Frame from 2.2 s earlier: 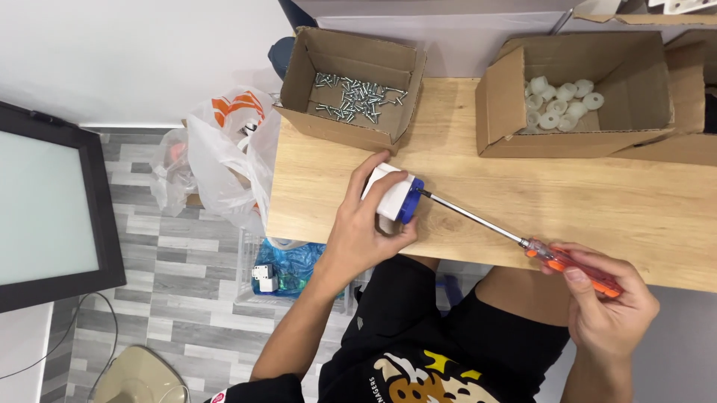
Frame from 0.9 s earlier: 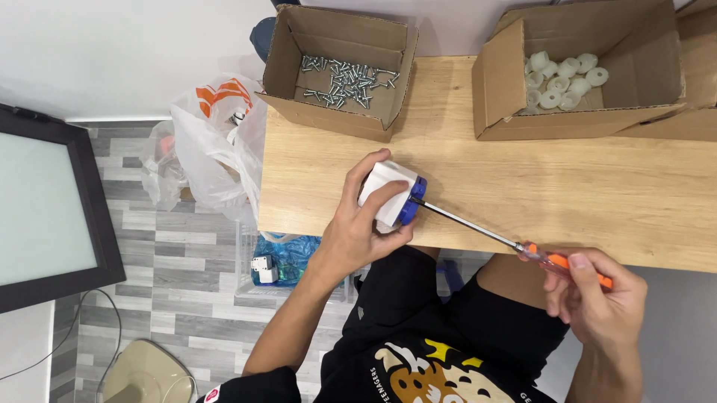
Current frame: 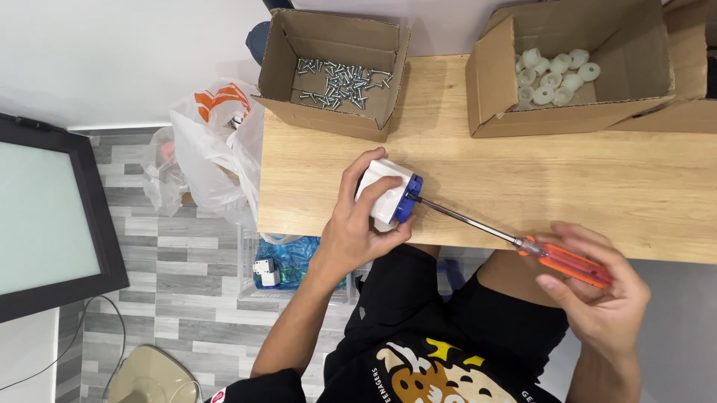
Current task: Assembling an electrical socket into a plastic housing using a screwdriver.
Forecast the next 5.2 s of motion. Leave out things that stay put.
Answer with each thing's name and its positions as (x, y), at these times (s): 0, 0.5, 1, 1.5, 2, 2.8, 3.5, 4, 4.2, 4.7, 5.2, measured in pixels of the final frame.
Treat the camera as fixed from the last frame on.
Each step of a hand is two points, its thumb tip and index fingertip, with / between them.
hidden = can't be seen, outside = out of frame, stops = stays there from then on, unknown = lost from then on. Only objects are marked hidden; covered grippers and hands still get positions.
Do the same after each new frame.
orange-handled screwdriver: (515, 242) (521, 241) (522, 244) (524, 247) (527, 243) (526, 242) (528, 247) (543, 241) (532, 243) (566, 225) (537, 201)
white plastic housing: (384, 189) (387, 189) (386, 189) (386, 190) (387, 190) (386, 190) (385, 190) (384, 186) (386, 189) (385, 192) (384, 167)
blue socket with flip lid: (409, 198) (411, 198) (410, 199) (410, 200) (410, 200) (410, 201) (410, 202) (407, 195) (409, 196) (413, 201) (414, 182)
small silver screw: hidden (410, 195) (412, 195) (413, 197) (414, 195) (415, 193) (416, 196) (425, 194) (410, 203) hidden hidden
left hand: (411, 214)/(399, 181) (412, 215)/(400, 181) (410, 216)/(400, 182) (409, 218)/(403, 183) (409, 219)/(403, 183) (409, 219)/(403, 182) (408, 219)/(402, 182) (414, 215)/(400, 169) (417, 216)/(401, 173) (365, 111)/(375, 93) (411, 226)/(437, 186)
right hand: (548, 278)/(565, 246) (550, 281)/(571, 269) (559, 282)/(572, 280) (557, 277)/(572, 263) (569, 273)/(583, 258) (579, 271)/(578, 243) (585, 268)/(574, 253) (597, 275)/(608, 269) (585, 275)/(595, 269) (616, 262)/(632, 259) (584, 224)/(600, 215)

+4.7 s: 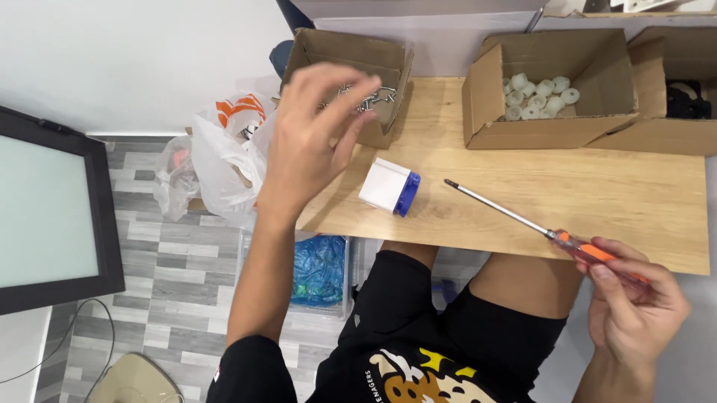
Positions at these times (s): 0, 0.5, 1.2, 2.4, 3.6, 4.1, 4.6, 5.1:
orange-handled screwdriver: (549, 233) (522, 209) (512, 201) (510, 203) (510, 203) (510, 203) (508, 202) (529, 225)
white plastic housing: (384, 185) (384, 172) (402, 188) stops
blue socket with flip lid: (408, 194) (411, 186) (398, 185) (457, 283) (408, 272) (414, 266) (412, 263) (409, 259)
left hand: (370, 115)/(379, 98) (407, 227)/(431, 190) (381, 186)/(409, 166) (443, 275)/(468, 269) (388, 257)/(408, 251) (395, 257)/(419, 241) (394, 253)/(412, 237) (401, 267)/(416, 241)
right hand: (596, 269)/(609, 266) (565, 232)/(579, 224) (543, 228)/(549, 223) (478, 279)/(478, 275) outside (525, 247)/(535, 232) (530, 222)/(539, 209) (553, 257)/(571, 243)

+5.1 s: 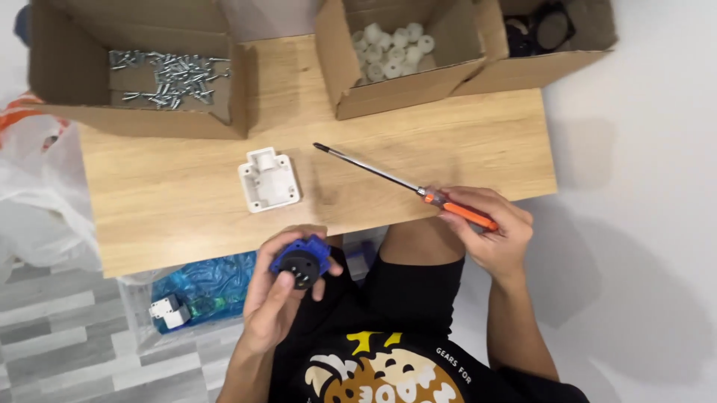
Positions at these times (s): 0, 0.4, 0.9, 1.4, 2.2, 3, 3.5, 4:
orange-handled screwdriver: (413, 188) (432, 230) (420, 270) (420, 274) (430, 272) (422, 280) stops
blue socket with flip lid: (300, 262) (292, 265) (288, 272) (290, 274) (286, 274) (288, 278) (288, 276) (277, 274)
left hand: (291, 276)/(302, 240) (270, 276)/(293, 245) (267, 273)/(290, 250) (274, 271)/(297, 251) (267, 273)/(292, 250) (273, 277)/(297, 256) (271, 276)/(297, 255) (255, 269)/(284, 250)
right hand: (441, 214)/(453, 196) (465, 251)/(474, 226) (449, 281)/(459, 261) (453, 287)/(460, 267) (471, 283)/(467, 256) (458, 293)/(459, 266) (460, 286)/(458, 260) (460, 289)/(463, 260)

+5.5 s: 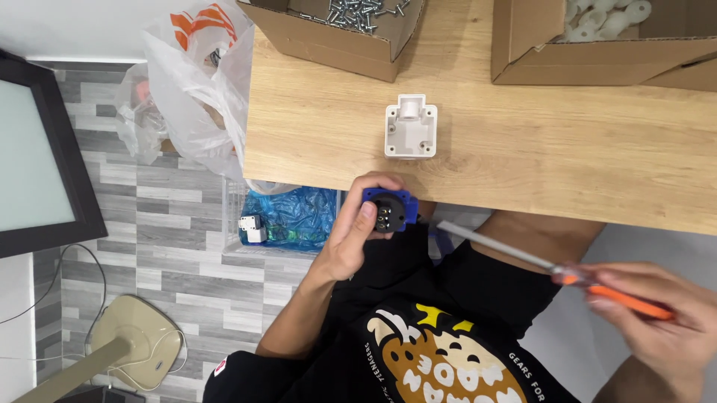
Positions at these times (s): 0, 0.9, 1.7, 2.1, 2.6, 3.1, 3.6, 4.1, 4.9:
orange-handled screwdriver: (555, 269) (544, 149) stops
blue socket with flip lid: (389, 210) (415, 210) (454, 227) (435, 240) (434, 237) (441, 245) (444, 249) (442, 249) (457, 256)
left hand: (372, 205)/(395, 188) (393, 233)/(415, 174) (471, 266)/(455, 200) (428, 192)/(429, 201) (445, 189)/(445, 200) (447, 187)/(449, 199) (459, 214)/(459, 208) (463, 231)/(465, 216) (467, 287)/(465, 248)
right hand: (588, 301)/(601, 271) (560, 171)/(581, 163) (476, 243)/(479, 198) (457, 265)/(446, 223) (449, 261)/(455, 226) (453, 275)/(458, 233) (456, 276)/(458, 239) (453, 276)/(453, 257) (459, 282)/(491, 234)

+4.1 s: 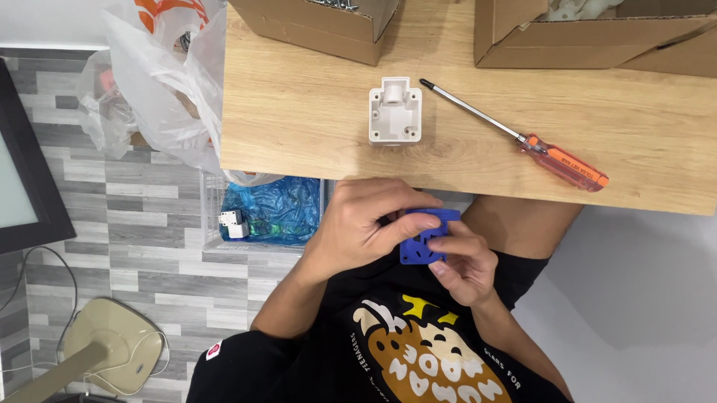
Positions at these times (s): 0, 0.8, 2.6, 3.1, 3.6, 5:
white plastic housing: (395, 113) (395, 113) (395, 113) (395, 113) (403, 129) hidden
blue socket with flip lid: (425, 238) (439, 245) outside outside outside hidden
left hand: (444, 220)/(446, 205) (449, 275)/(447, 237) unknown
right hand: (435, 266)/(435, 247) (442, 270)/(471, 223) outside outside (400, 157)/(415, 93) unknown

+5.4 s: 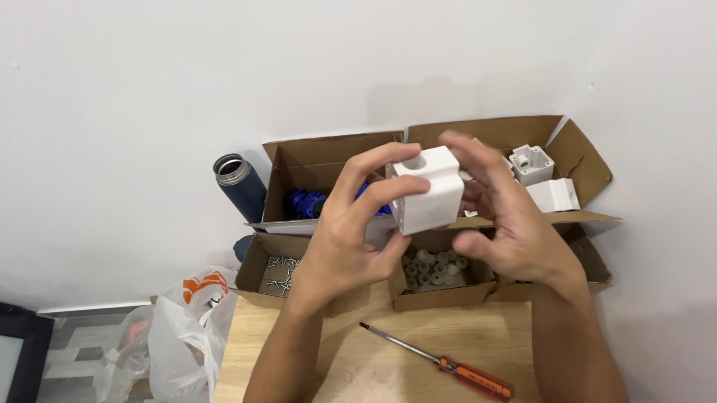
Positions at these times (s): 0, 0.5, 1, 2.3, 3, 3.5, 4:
white plastic housing: (427, 190) (445, 180) (437, 186) (536, 104) hidden hidden hidden
left hand: (403, 219)/(423, 186) (431, 222)/(411, 150) (388, 194)/(408, 169) (405, 191)/(398, 155) (388, 249)/(378, 229) outside outside
right hand: (450, 240)/(444, 141) (446, 201)/(460, 165) (450, 223)/(461, 141) (521, 129)/(554, 124) (504, 138)/(514, 131) unknown

